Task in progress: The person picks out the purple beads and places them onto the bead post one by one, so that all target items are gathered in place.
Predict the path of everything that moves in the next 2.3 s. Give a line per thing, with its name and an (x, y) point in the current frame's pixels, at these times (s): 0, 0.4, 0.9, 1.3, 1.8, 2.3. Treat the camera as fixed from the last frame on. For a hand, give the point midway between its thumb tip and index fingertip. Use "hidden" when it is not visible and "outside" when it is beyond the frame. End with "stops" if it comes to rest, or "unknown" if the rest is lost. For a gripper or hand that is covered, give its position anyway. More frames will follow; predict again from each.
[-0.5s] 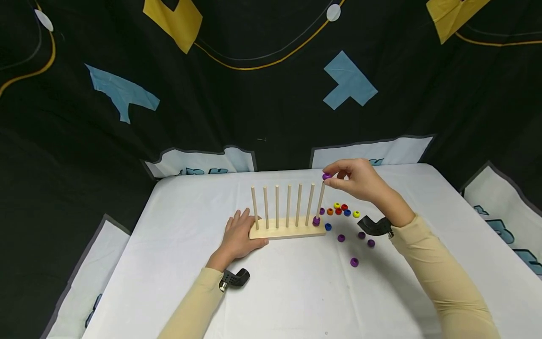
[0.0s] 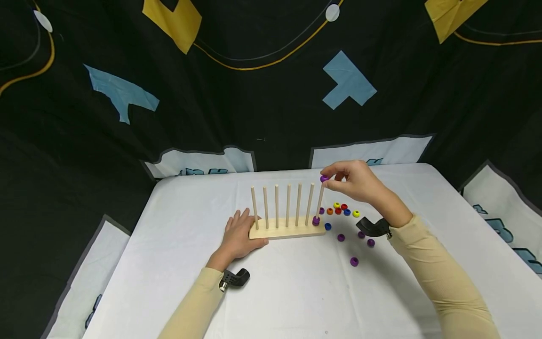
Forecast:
purple bead: (324, 179) (324, 182) (317, 217) stops

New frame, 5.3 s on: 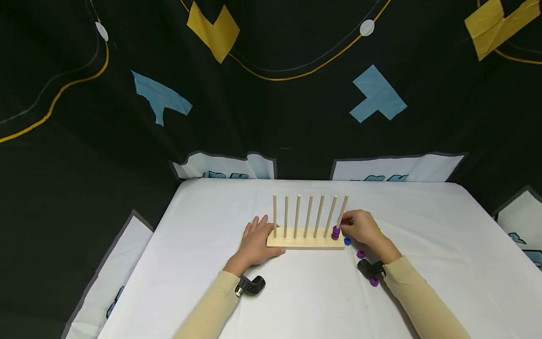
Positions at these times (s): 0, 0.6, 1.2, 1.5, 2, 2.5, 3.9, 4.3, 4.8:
purple bead: (344, 223) (344, 223) (347, 215) (348, 208) (352, 196) (353, 191) (346, 195) (337, 226) (337, 226)
right hand: (333, 224) (333, 222) (338, 215) (339, 209) (343, 197) (344, 192) (338, 196) stops

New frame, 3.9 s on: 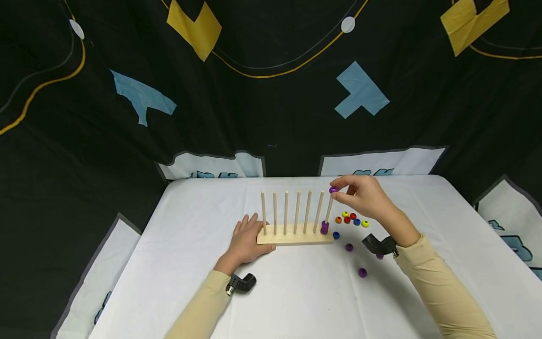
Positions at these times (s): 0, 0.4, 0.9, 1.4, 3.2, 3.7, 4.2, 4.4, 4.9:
purple bead: (334, 190) (326, 221) stops
right hand: (325, 191) (326, 191) (328, 192) (339, 202) (341, 241) (339, 246) stops

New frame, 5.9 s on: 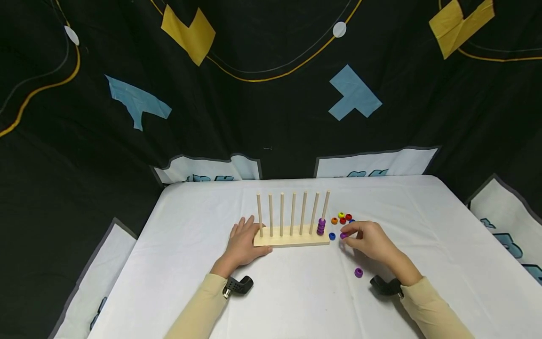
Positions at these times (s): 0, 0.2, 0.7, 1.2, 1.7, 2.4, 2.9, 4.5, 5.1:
purple bead: (344, 235) (346, 229) (342, 208) (337, 190) (330, 186) (328, 191) (323, 218) stops
right hand: (336, 236) (337, 229) (334, 210) (329, 192) (323, 187) (321, 192) (324, 192) (360, 227) (367, 246)

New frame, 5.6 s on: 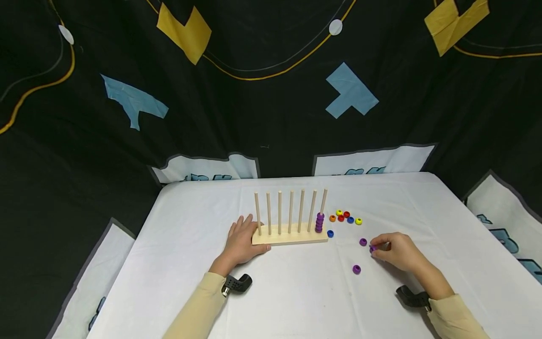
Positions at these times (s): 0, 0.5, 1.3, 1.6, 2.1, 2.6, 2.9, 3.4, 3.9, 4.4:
purple bead: (373, 249) (373, 248) (372, 241) (369, 234) (359, 222) (354, 219) (350, 210) (341, 193) (335, 185) (329, 184)
right hand: (363, 249) (363, 250) (361, 242) (358, 234) (349, 222) (344, 219) (340, 211) (332, 194) (327, 185) (320, 185)

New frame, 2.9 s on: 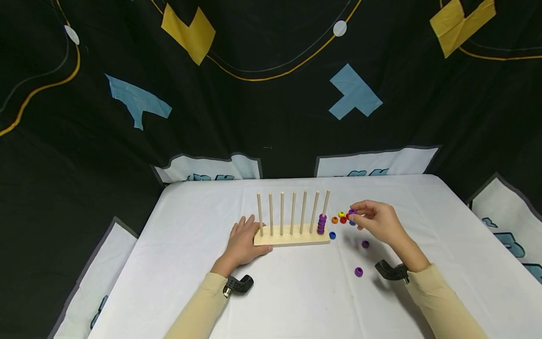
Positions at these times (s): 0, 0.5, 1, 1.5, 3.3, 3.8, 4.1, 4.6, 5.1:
purple bead: (352, 212) (344, 195) (338, 186) (332, 186) (324, 214) stops
right hand: (343, 213) (334, 196) (330, 187) (323, 186) (332, 192) (349, 201) (357, 210) (363, 223) (364, 228)

